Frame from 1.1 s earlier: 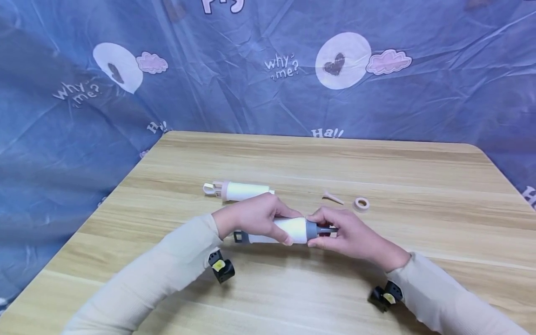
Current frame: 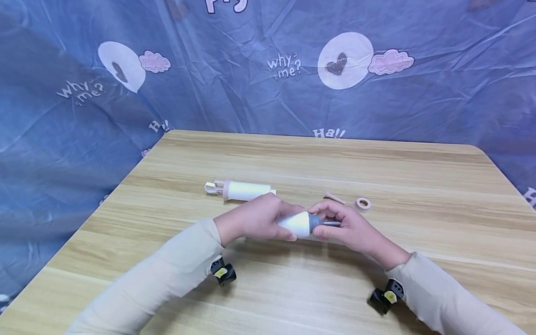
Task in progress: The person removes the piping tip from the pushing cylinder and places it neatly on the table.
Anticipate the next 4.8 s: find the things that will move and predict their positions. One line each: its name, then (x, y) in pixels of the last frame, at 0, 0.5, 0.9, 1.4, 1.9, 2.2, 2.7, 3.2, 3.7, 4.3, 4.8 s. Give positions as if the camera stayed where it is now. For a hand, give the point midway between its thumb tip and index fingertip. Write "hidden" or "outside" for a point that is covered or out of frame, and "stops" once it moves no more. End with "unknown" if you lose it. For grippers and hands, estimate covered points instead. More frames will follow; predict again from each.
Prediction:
white piping cylinder with grey plunger collar: (288, 223) (286, 229) (288, 228) (285, 225) (286, 226) (285, 226) (283, 227) (284, 229) (284, 228) (280, 228) (261, 226)
left hand: (307, 228) (307, 231) (310, 232) (305, 229) (306, 229) (305, 229) (303, 230) (305, 231) (303, 230) (300, 229) (276, 228)

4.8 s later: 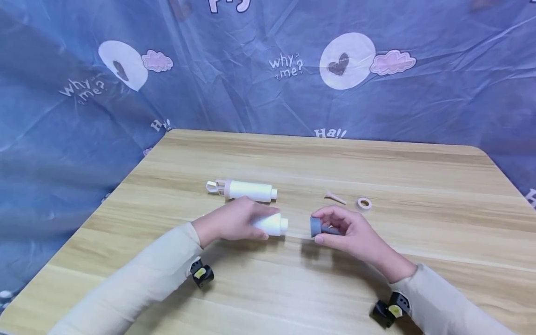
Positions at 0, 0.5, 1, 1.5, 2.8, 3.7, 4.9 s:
white piping cylinder with grey plunger collar: (264, 223) (249, 222) (247, 223) (247, 222) (233, 220) stops
grey screw ring: (316, 226) (315, 228) (314, 228) (316, 229) (317, 223) (316, 224) (306, 219)
long grey piping tip: (332, 231) (329, 232) (329, 232) (331, 233) (332, 227) (330, 229) (318, 221)
left hand: (278, 226) (262, 224) (259, 227) (260, 227) (309, 218) (321, 226) (311, 220)
right hand: (321, 229) (321, 231) (320, 231) (321, 231) (323, 226) (324, 229) (333, 227)

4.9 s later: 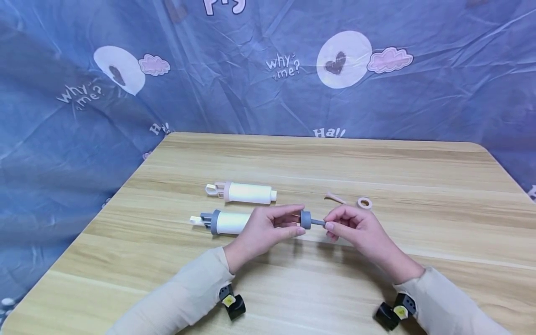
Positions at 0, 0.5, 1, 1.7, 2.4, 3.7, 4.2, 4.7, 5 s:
grey screw ring: (306, 220) (309, 224) (311, 224) (311, 221) (317, 222) (365, 223) (368, 229) stops
long grey piping tip: (317, 221) (301, 222) (300, 224) (300, 223) (305, 223) (330, 224) (335, 228) stops
left hand: (311, 220) (314, 224) (314, 224) (315, 223) (317, 224) (339, 226) (345, 229) (346, 230) (348, 233)
right hand: (333, 227) (326, 227) (324, 228) (323, 223) (324, 224) (370, 221) (374, 228) stops

